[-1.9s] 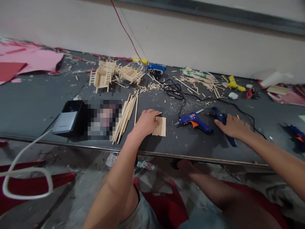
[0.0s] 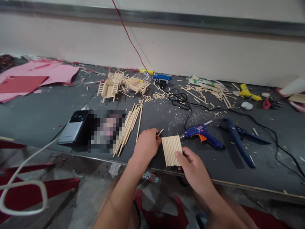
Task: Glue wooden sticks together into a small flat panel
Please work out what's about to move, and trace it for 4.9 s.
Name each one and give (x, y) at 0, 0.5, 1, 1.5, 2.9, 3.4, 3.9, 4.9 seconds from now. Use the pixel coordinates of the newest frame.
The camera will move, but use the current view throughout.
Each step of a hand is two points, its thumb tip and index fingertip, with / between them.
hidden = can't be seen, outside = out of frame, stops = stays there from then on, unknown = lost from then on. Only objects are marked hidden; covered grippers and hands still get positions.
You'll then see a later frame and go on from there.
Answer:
flat panel of wooden sticks: (172, 151) (175, 150) (175, 152) (178, 149) stops
short wooden stick: (160, 132) (171, 134) (176, 136) (177, 132) stops
left hand: (155, 137)/(159, 136) (166, 137)/(170, 136) (168, 137)/(172, 135) (173, 139)/(169, 127) (169, 136)/(167, 129) stops
right hand: (175, 152)/(175, 159) (178, 152)/(174, 153) (181, 147)/(181, 137) (187, 136)/(185, 134) (187, 136)/(184, 132) (188, 136)/(183, 132) stops

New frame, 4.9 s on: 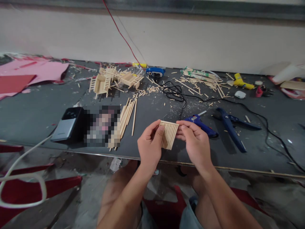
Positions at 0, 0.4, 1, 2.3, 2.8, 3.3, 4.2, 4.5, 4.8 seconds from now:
dark blue cutting pliers: (230, 124) (230, 124) (230, 124) hidden (193, 132) (186, 135) stops
flat panel of wooden sticks: (169, 135) (158, 131) (148, 139) stops
short wooden stick: (169, 123) (174, 121) (176, 134) (172, 127) (172, 129) (166, 132) stops
left hand: (161, 126)/(159, 121) (153, 123)/(152, 118) (174, 138)/(179, 138) (170, 125)/(169, 125) (171, 134)/(176, 129) (172, 133)/(172, 141) stops
right hand: (182, 125)/(176, 123) (183, 122)/(181, 122) (177, 133)/(174, 135) unknown

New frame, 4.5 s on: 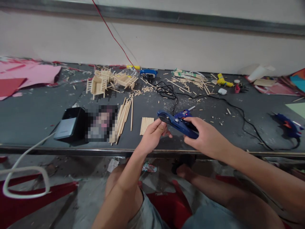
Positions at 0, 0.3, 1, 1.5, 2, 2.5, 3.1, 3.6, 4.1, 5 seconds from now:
dark blue cutting pliers: (178, 125) (178, 125) (178, 124) (180, 119) (200, 108) (215, 113) stops
short wooden stick: (162, 123) (162, 123) (161, 123) (165, 117) (163, 116) (146, 117) (137, 110) (130, 101) (133, 103) (151, 109)
short wooden stick: hidden hidden hidden hidden hidden hidden (143, 81) (143, 81) (145, 88) (154, 112)
left hand: (166, 122)/(166, 130) (166, 122)/(165, 131) (167, 123)/(165, 131) (169, 117)/(171, 122) (165, 115)/(167, 119) (146, 118)/(148, 118) (139, 111)/(141, 110) (134, 105)/(134, 106) (135, 104)/(137, 105) (155, 108)/(156, 109)
right hand: (186, 135)/(182, 120) (186, 135)/(182, 120) (185, 134)/(182, 123) (181, 128)/(187, 126) (198, 115)/(205, 114) (212, 116)/(225, 116) (191, 92)/(190, 96) (146, 83)/(147, 84) unknown

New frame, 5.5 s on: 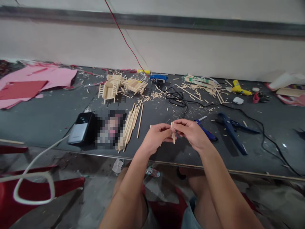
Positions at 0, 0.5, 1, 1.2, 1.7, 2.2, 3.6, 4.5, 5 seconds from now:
short wooden stick: (172, 128) (172, 127) (165, 119) (166, 121) (167, 123) (173, 128) (170, 127) (169, 133) (171, 138)
short wooden stick: (174, 134) (175, 130) (178, 120) (178, 121) (179, 125) (181, 128) (180, 128) (173, 134) (178, 141)
left hand: (177, 129)/(177, 131) (175, 129)/(177, 130) (167, 124)/(170, 122) (170, 125)/(171, 126) (171, 132)/(171, 132) (174, 138)/(175, 138) (174, 135)/(172, 138) (169, 137)/(169, 139) (172, 144)/(171, 144)
right hand: (172, 124)/(171, 125) (178, 122)/(175, 122) (186, 118)/(186, 117) (185, 118)/(186, 117) (187, 119)/(188, 119) (185, 121)/(185, 120) (185, 121)/(186, 119) (176, 130)/(176, 134) (185, 130)/(185, 132)

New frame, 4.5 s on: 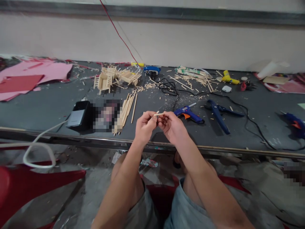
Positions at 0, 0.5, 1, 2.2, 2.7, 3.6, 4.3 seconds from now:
short wooden stick: (157, 113) (159, 117) (161, 121) (180, 120) (177, 121) stops
short wooden stick: (160, 114) (165, 119) (163, 124) (182, 117) (179, 117) stops
left hand: (157, 116)/(157, 119) (159, 122)/(159, 123) (165, 123)/(166, 126) (184, 119)/(185, 123) (180, 119)/(182, 123) (177, 119)/(180, 124) (178, 121)/(181, 124)
right hand: (164, 112)/(163, 114) (170, 110)/(171, 112) (163, 115)/(162, 115) (182, 115)/(180, 109) (178, 113)/(177, 111) stops

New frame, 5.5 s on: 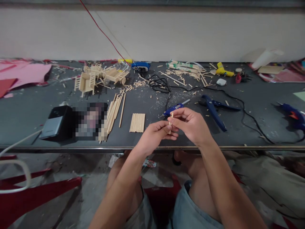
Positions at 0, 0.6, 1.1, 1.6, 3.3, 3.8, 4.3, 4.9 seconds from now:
dark blue cutting pliers: (213, 109) (213, 109) hidden hidden (182, 116) (192, 100) (217, 107) (217, 113)
short wooden stick: (170, 127) (170, 123) (168, 121) (167, 122) (165, 119) (159, 117) (136, 114) (131, 107)
short wooden stick: (172, 122) (172, 120) (169, 118) (169, 118) (166, 115) (160, 116) (138, 114) (132, 106)
left hand: (173, 126)/(176, 129) (173, 126)/(176, 126) (170, 123)/(173, 124) (169, 124)/(173, 125) (167, 122)/(169, 126) (161, 119)/(164, 119) (141, 115)/(144, 115) (133, 110)/(133, 111)
right hand: (170, 119)/(171, 115) (205, 98)/(209, 88) unknown

